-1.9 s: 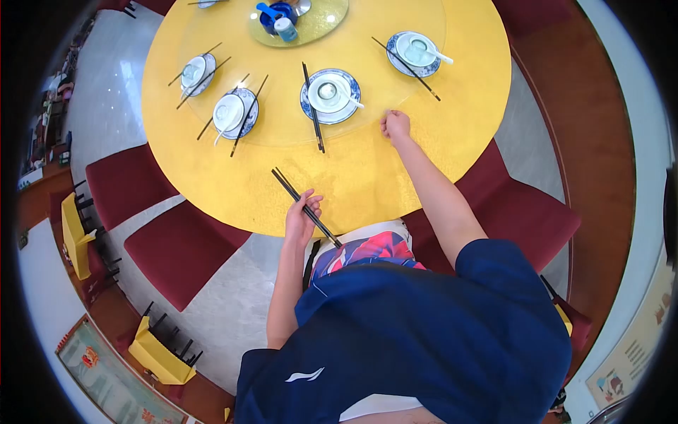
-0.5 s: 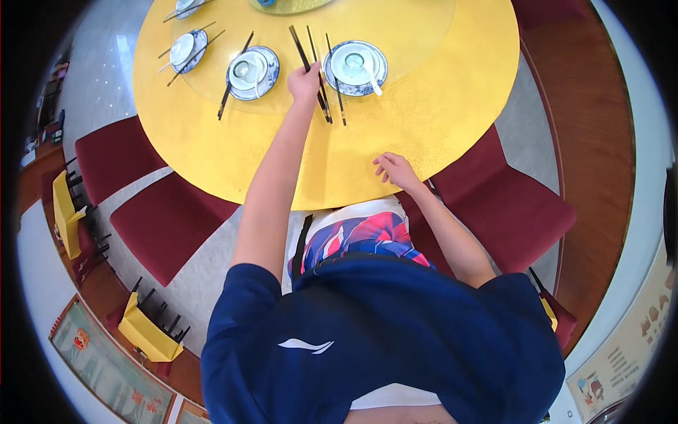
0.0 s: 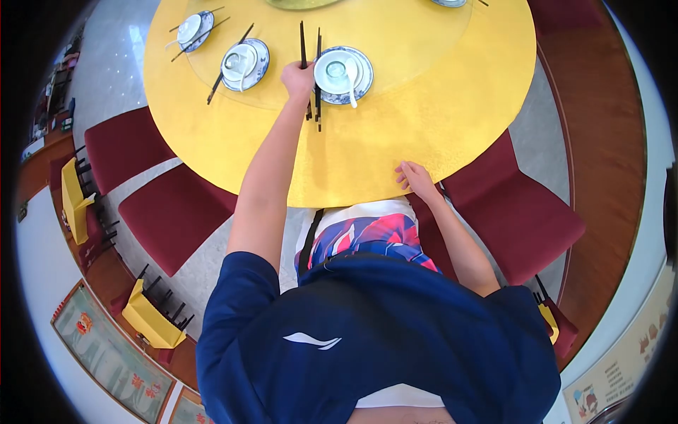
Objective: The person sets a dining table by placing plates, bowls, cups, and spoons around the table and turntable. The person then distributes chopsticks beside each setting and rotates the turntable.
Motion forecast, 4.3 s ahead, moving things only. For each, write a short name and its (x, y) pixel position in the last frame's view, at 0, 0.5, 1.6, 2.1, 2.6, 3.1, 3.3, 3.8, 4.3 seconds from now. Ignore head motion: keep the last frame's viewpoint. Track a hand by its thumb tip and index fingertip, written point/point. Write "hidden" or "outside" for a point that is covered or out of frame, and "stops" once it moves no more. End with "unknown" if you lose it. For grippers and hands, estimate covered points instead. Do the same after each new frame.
round glass turntable: (312, 16) (312, 16) (312, 16) outside (362, 2) (366, 9) stops
black chopstick: (305, 70) (305, 87) (310, 97) stops
black chopstick: (305, 70) (300, 87) (375, 158) (441, 89) (432, 90) (423, 102) (417, 108) (382, 142) (434, 111)
black chopstick: (306, 70) (301, 87) (369, 158) (384, 167) (370, 184) (371, 185) (371, 186) (374, 194) (370, 195)
left hand: (315, 63)/(311, 65) (311, 79)/(309, 81) (369, 148)/(376, 142) (387, 160)/(394, 155) (374, 177)/(380, 171) (374, 179)/(379, 172) (374, 181)/(379, 173) (372, 186)/(375, 179) (366, 188)/(368, 181)
right hand: (402, 161)/(397, 170) (410, 160)/(404, 169) (388, 178)/(386, 183) (432, 101)/(426, 103) (424, 102)/(417, 103) (415, 110)/(410, 110) (407, 117)/(403, 117) (384, 162)/(381, 162) (436, 129)/(439, 123)

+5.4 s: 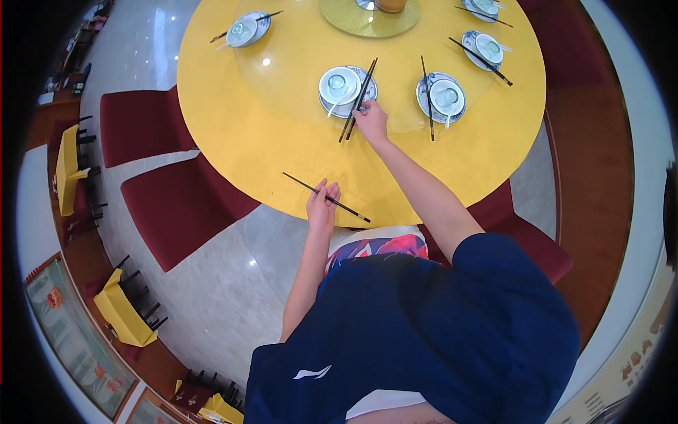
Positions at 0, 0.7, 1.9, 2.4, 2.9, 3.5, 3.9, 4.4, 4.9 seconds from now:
black chopstick: (361, 100) (399, 35) stops
black chopstick: (326, 197) (368, 172) (418, 81) (421, 78) (419, 56) (420, 65) (425, 66) (426, 72) (426, 74)
left hand: (322, 188)/(325, 181) (364, 158)/(369, 154) (416, 75)/(409, 76) (419, 72)/(413, 75) (415, 60)/(409, 55) (413, 68)/(408, 63) (411, 70)/(411, 62) (409, 76)/(412, 61) (406, 81)/(407, 72)
right hand: (355, 111)/(363, 105) (394, 182)/(393, 184) (495, 210)/(489, 212) (498, 206)/(493, 209) (502, 204)/(498, 207) (506, 201)/(501, 204) stops

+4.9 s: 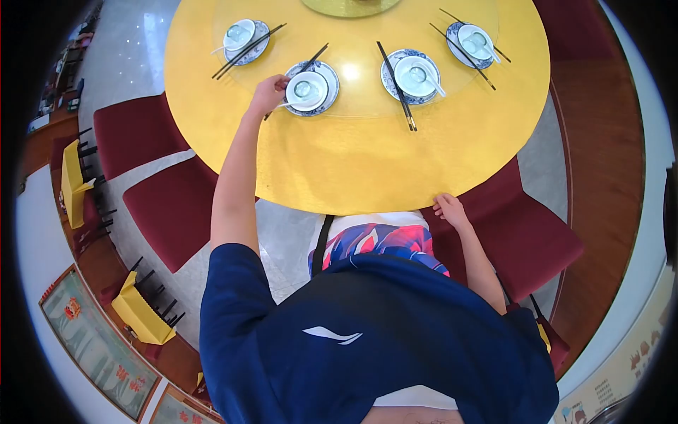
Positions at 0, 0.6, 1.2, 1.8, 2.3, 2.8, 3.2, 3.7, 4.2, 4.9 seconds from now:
round glass turntable: (350, 16) (350, 16) (354, 3) (343, 7) (316, 11) (293, 15) (281, 14) (296, 13) outside outside
left hand: (286, 91)/(288, 80) (226, 85)/(238, 88) (298, 117)/(303, 113) (266, 136)/(274, 129) (260, 124)/(265, 121) (259, 120)/(263, 125) (263, 124)/(266, 124) (259, 117)/(263, 119) (247, 118)/(251, 121) (224, 135)/(230, 133)
right hand: (439, 197)/(435, 202) (445, 179)/(440, 183) (439, 98)/(434, 102) (436, 94)/(434, 97) (436, 86)/(434, 89) (382, 104)/(377, 106) (368, 91)/(365, 95) (367, 98)/(364, 104) (362, 102)/(359, 108) (342, 120)/(339, 123)

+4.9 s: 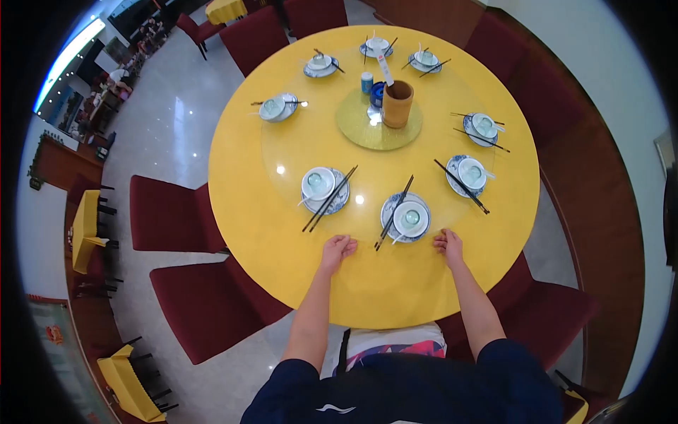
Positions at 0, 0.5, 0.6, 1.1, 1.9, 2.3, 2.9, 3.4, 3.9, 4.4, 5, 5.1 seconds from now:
black chopstick: (278, 103) (278, 103) (278, 103) (278, 103) (278, 103) (278, 103) (294, 102) (297, 121) (293, 129) stops
blue-and-white plate with bowl, cup and spoon: (278, 107) (278, 107) (278, 107) (278, 107) (278, 107) (278, 107) (293, 108) (296, 127) (292, 135) stops
left hand: (347, 237)/(350, 237) (345, 240)/(348, 234) (344, 244)/(347, 240) (313, 318)/(316, 315) (272, 148)/(277, 149) (292, 111)/(295, 113) (295, 119)/(297, 122) (299, 141)/(301, 144) (280, 195)/(284, 201) (283, 301)/(285, 300) (328, 323)/(332, 324) (336, 300)/(341, 302)
right hand: (447, 231)/(442, 234) (463, 360)/(460, 363) (458, 367)/(456, 367) (417, 372)/(414, 372) (366, 290)/(375, 287) (367, 288)/(376, 284) (368, 290)/(376, 286) (367, 290)/(376, 287) (366, 288)/(375, 287) (367, 304)/(371, 302) (412, 360)/(410, 360) (414, 358)/(412, 358)

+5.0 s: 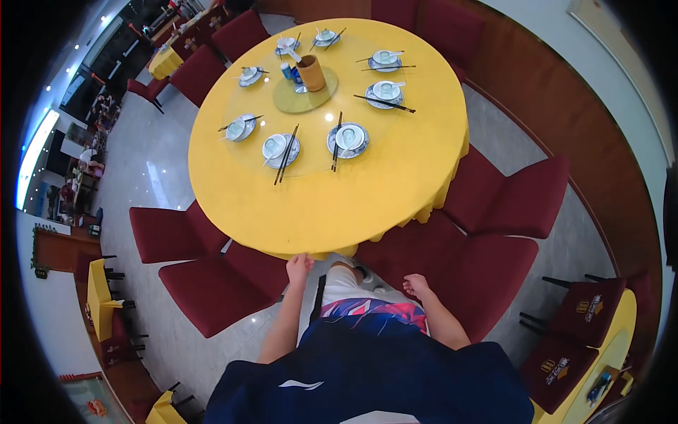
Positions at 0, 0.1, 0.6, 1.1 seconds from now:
left hand: (304, 252)/(308, 254) (303, 227)/(309, 229) (304, 169)/(307, 171) (300, 170)/(304, 171)
right hand: (405, 276)/(404, 277) (407, 274)/(406, 275) (438, 233)/(437, 236) (373, 50)/(372, 53)

